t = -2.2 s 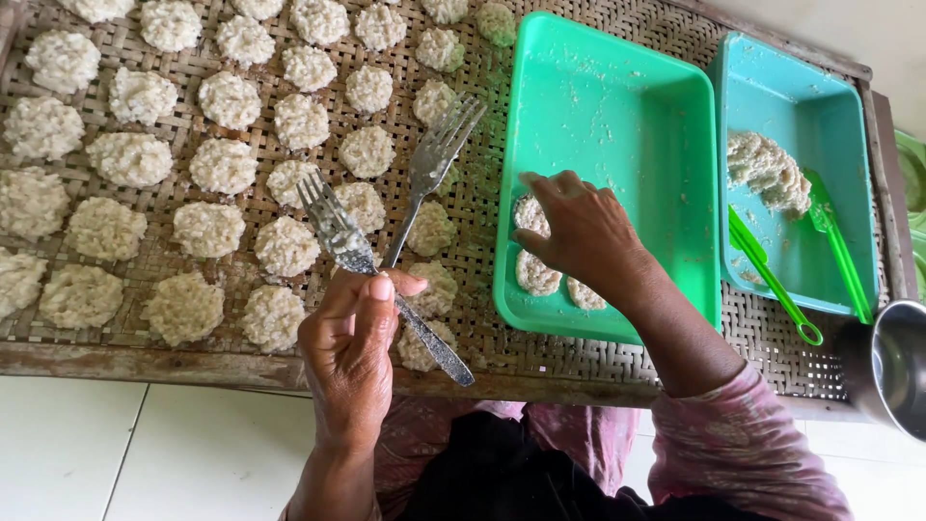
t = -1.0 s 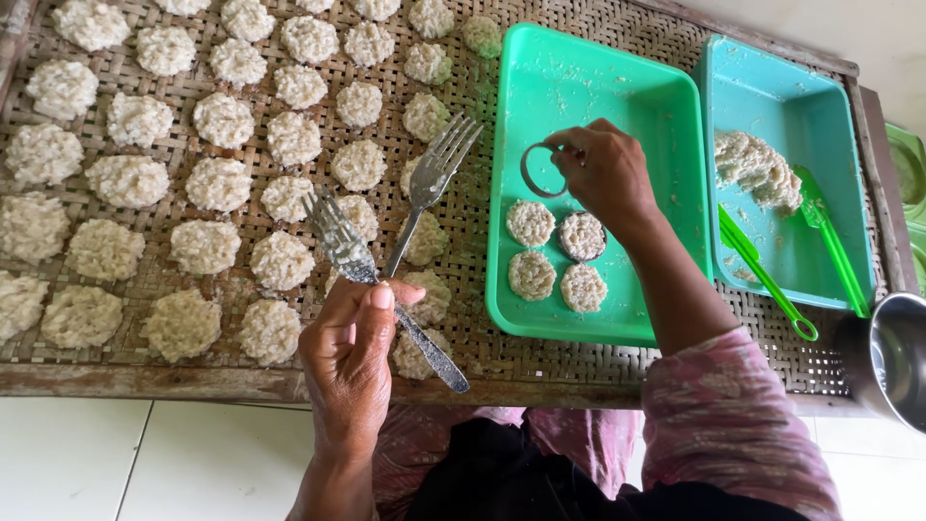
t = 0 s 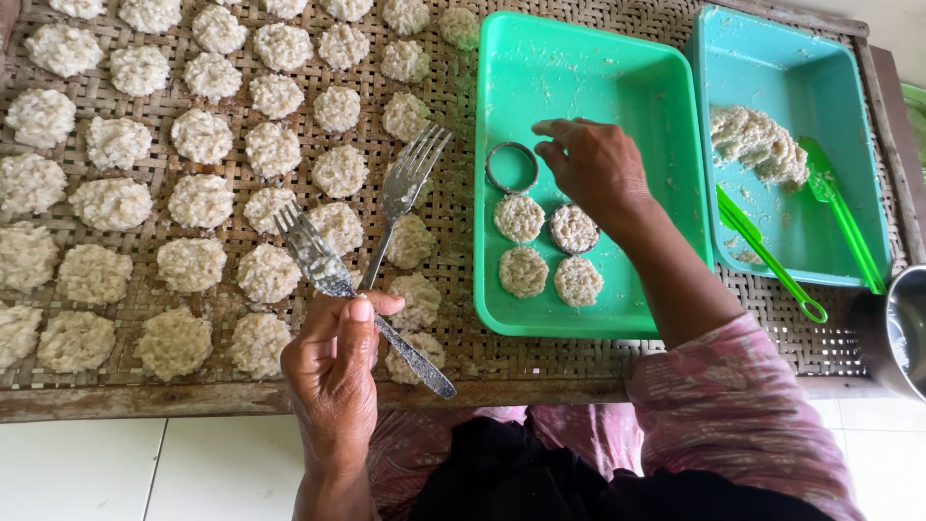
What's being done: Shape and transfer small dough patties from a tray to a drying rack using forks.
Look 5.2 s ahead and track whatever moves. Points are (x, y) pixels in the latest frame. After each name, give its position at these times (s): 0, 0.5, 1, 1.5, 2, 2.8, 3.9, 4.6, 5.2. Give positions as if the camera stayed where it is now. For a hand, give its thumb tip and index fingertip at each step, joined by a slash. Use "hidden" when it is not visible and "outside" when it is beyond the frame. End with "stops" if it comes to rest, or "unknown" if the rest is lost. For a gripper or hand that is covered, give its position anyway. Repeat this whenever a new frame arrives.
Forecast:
metal fork with patterned handle: (362, 301) (376, 305) (376, 305) (380, 305) (377, 303) (376, 304) (454, 295) (515, 279) (516, 275)
metal fork: (389, 226) (406, 228) (406, 228) (412, 228) (410, 226) (405, 229) (489, 232) (548, 223) (549, 221)
metal ring mold: (574, 229) (574, 229) (573, 225) (569, 226) (570, 221) (575, 221) (534, 164) stops
green spatula with loop handle: (764, 252) (764, 252) (764, 252) (764, 252) (764, 252) (764, 252) hidden (833, 200) (798, 149)
left hand: (366, 310)/(390, 310) (380, 312)/(403, 314) (379, 311)/(405, 314) (387, 308)/(410, 311) (383, 307)/(409, 310) (380, 310)/(403, 313) (456, 300)/(476, 308) (518, 277)/(529, 288) (518, 275)/(528, 285)
right hand: (545, 142)/(540, 126) (554, 252)/(555, 185) (556, 252)/(567, 192) (556, 251)/(563, 189) (557, 248)/(568, 194) (584, 202)/(575, 190) (724, 162)/(726, 151) (826, 207)/(812, 222) (791, 160)/(793, 136)

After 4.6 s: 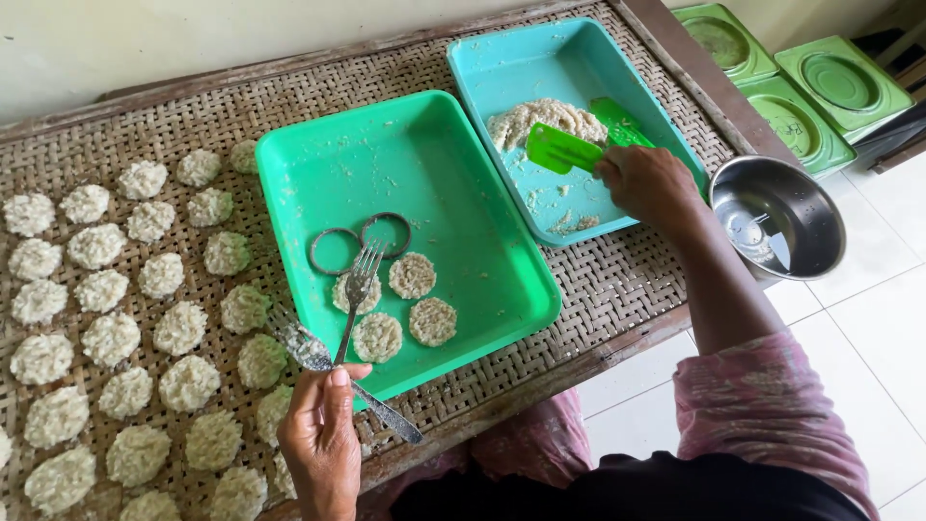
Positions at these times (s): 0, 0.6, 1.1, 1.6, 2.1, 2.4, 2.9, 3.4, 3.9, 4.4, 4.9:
metal fork with patterned handle: (343, 379) (348, 373) (342, 375) (341, 377) (276, 379) (261, 372) (263, 367) (269, 366) (271, 366) (242, 387) (235, 403)
metal fork: (352, 314) (356, 310) (350, 313) (350, 317) (276, 310) (255, 322) (254, 331) (265, 328) (264, 330) (235, 341) (230, 355)
green spatula with loop handle: (596, 161) (553, 132) (531, 154) (529, 150) (470, 171) (353, 253) (336, 261) (338, 257) (342, 258) (322, 219) (283, 217)
lump of white dough: hidden hidden (496, 135) (494, 120) (423, 138) (335, 237) (321, 245) (323, 243) stops
left hand: (342, 377)/(364, 377) (347, 373)/(366, 374) (341, 377)/(362, 377) (343, 376)/(364, 378) (273, 369)/(298, 368) (253, 363)/(280, 369) (252, 357)/(280, 364) (257, 359)/(284, 364) (254, 354)/(283, 367) (223, 379)/(255, 382) (237, 396)/(251, 400)
right hand: (604, 164)/(608, 178) (562, 138)/(555, 118) (534, 161)/(529, 145) (539, 149)/(529, 142) (499, 185)/(476, 161) (397, 260)/(365, 240) (378, 262)/(346, 244) (374, 255)/(345, 238) (389, 258)/(356, 240) (371, 211)/(352, 203) (315, 192)/(317, 194)

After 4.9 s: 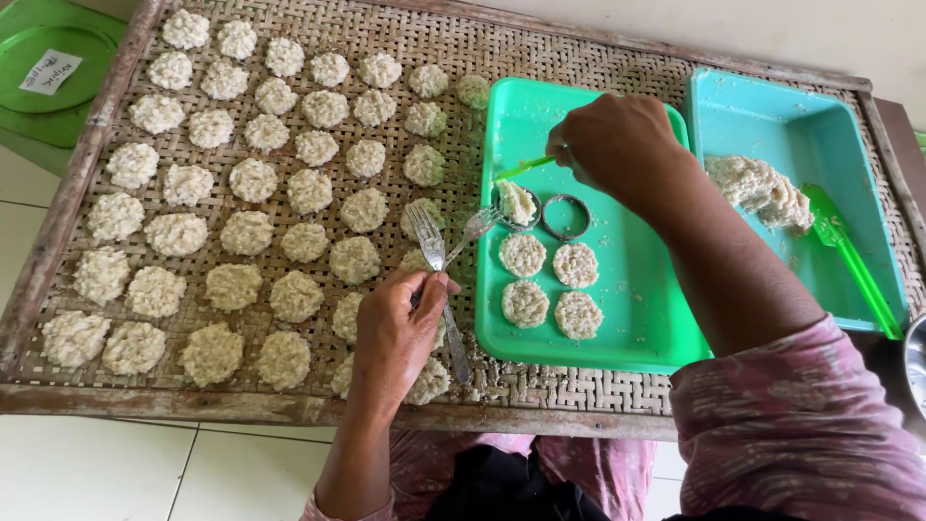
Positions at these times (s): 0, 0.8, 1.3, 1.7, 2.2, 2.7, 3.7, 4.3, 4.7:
metal fork with patterned handle: (441, 289) (470, 273) (471, 277) (503, 295) (504, 297) (499, 300) (545, 261) (535, 267) (519, 243)
metal fork: (457, 249) (477, 237) (493, 236) (526, 253) (527, 257) (524, 260) (560, 230) (552, 232) (527, 216)
green spatula with loop handle: (547, 159) (580, 186) (663, 192) (832, 231) (793, 237) (761, 223) (643, 226) stops
lump of white dough: hidden hidden hidden hidden hidden (710, 172) (566, 200) (565, 203) (566, 216)
left hand: (449, 284)/(451, 294) (465, 257)/(467, 284) (471, 269)/(483, 288) (507, 287)/(511, 301) (504, 292)/(511, 303) (502, 296)/(504, 308) (550, 243)/(552, 268) (541, 252)/(542, 272) (516, 227)/(526, 245)
right hand: (569, 152)/(565, 154) (606, 198)/(606, 199) (701, 213)/(679, 191) (849, 254)/(845, 221) (803, 251)/(793, 220) (770, 228)/(760, 211) (672, 246)/(647, 217) (682, 242)/(658, 211) (685, 245)/(662, 218)

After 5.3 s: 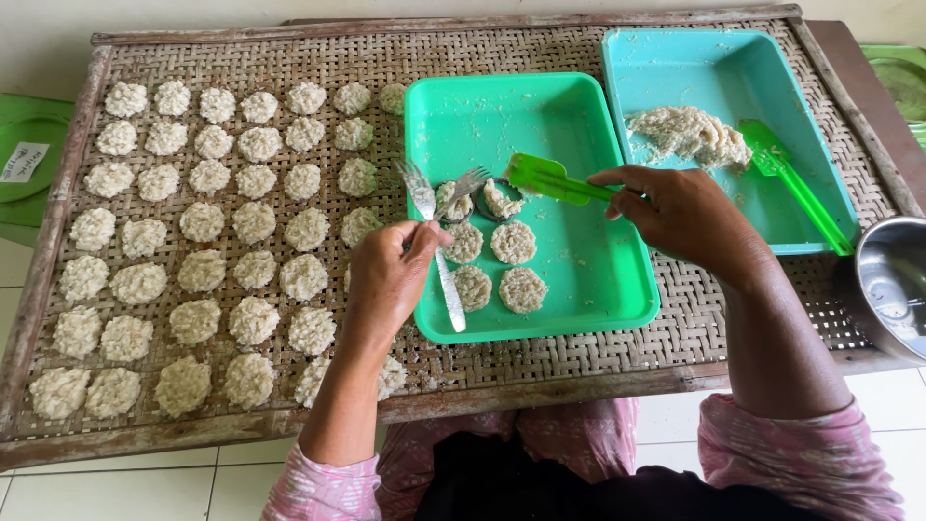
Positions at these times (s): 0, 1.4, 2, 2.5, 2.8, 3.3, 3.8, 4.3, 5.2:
metal fork with patterned handle: (435, 243) (462, 246) (455, 252) (450, 258) (447, 262) (456, 258) (462, 259) (471, 221) (577, 113)
metal fork: (441, 213) (482, 210) (474, 216) (470, 222) (466, 223) (469, 218) (469, 227) (482, 174) (465, 230)
green spatula with loop handle: (584, 190) (708, 183) (734, 155) (700, 168) (689, 152) (579, 195) (623, 181) (726, 216) (726, 216)
small dab of white dough: hidden hidden hidden (642, 124) (633, 104) (519, 184) hidden hidden hidden
left hand: (429, 235)/(447, 245) (464, 234)/(473, 253) (456, 241)/(466, 261) (451, 248)/(461, 263) (448, 252)/(456, 265) (453, 245)/(465, 262) (459, 244)/(472, 264) (469, 218)/(488, 222) (447, 253)/(443, 224)
right hand: (624, 199)/(596, 178) (725, 197)/(709, 171) (753, 175)/(742, 148) (695, 181)/(696, 156) (693, 168)/(691, 146) (605, 210)/(591, 196) (643, 198)/(628, 177) (672, 229)/(670, 205) (620, 143)/(619, 130)

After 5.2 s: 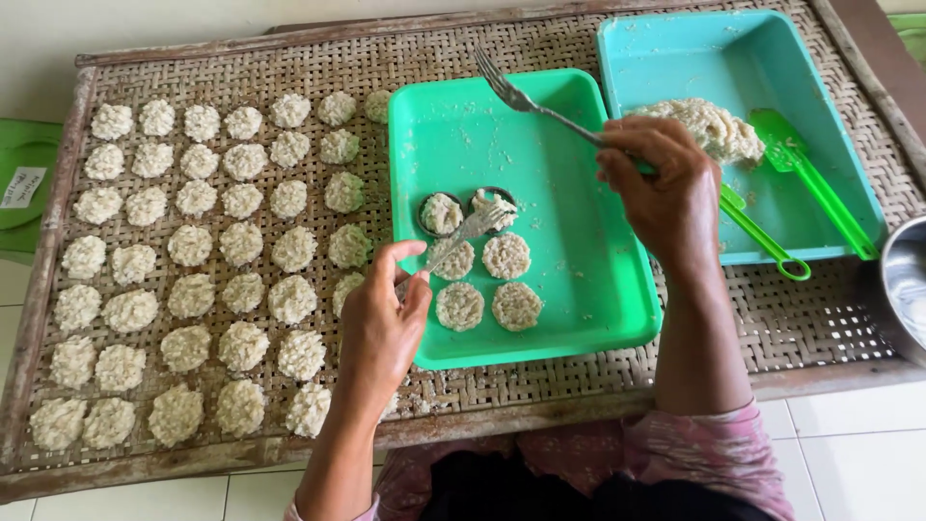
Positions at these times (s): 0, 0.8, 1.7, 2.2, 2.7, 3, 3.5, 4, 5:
metal fork with patterned handle: (557, 119) (590, 176) (563, 187) (548, 191) (548, 196) (541, 205) (529, 202) (523, 202) (537, 197)
metal fork: (441, 252) (443, 229) (438, 232) (439, 234) (442, 239) (424, 240) (418, 251) (423, 254) (419, 244)
left hand: (422, 278)/(418, 246) (419, 244)/(429, 229) (420, 256)/(425, 238) (424, 250)/(429, 233) (430, 255)/(435, 240) (407, 259)/(413, 241) (399, 270)/(410, 253) (405, 273)/(413, 255) (407, 262)/(414, 244)
right hand: (607, 151)/(604, 136) (629, 176)/(644, 173) (587, 189)/(579, 184) (569, 197)/(556, 194) (570, 203)/(555, 203) (563, 208)/(551, 210) (551, 214)/(538, 212) (545, 218)/(530, 222) (560, 209)/(546, 209)

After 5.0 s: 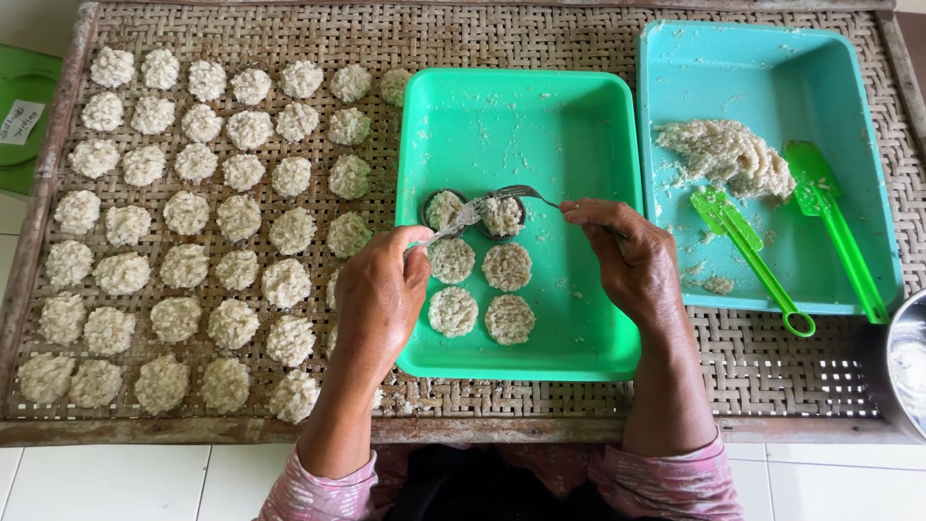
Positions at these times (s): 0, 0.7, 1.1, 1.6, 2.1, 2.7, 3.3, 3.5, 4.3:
metal fork with patterned handle: (560, 207) (560, 211) (561, 205) (552, 213) (567, 210) (595, 217) (587, 208) (576, 212) (559, 222)
metal fork: (433, 237) (430, 239) (429, 240) (435, 237) (435, 240) (443, 250) (458, 244) (450, 246) (424, 251)
left hand: (418, 256)/(427, 236) (416, 252)/(425, 235) (412, 257)/(420, 238) (423, 252)/(431, 232) (418, 253)/(426, 235) (421, 269)/(430, 252) (440, 260)/(450, 243) (426, 259)/(438, 244) (403, 268)/(417, 249)
right hand: (583, 222)/(568, 222) (582, 227)/(569, 226) (587, 223)/(571, 221) (577, 228)/(563, 230) (595, 219)/(578, 221) (633, 209)/(621, 206) (618, 206)/(604, 204) (606, 212)/(592, 208) (588, 224)/(573, 218)

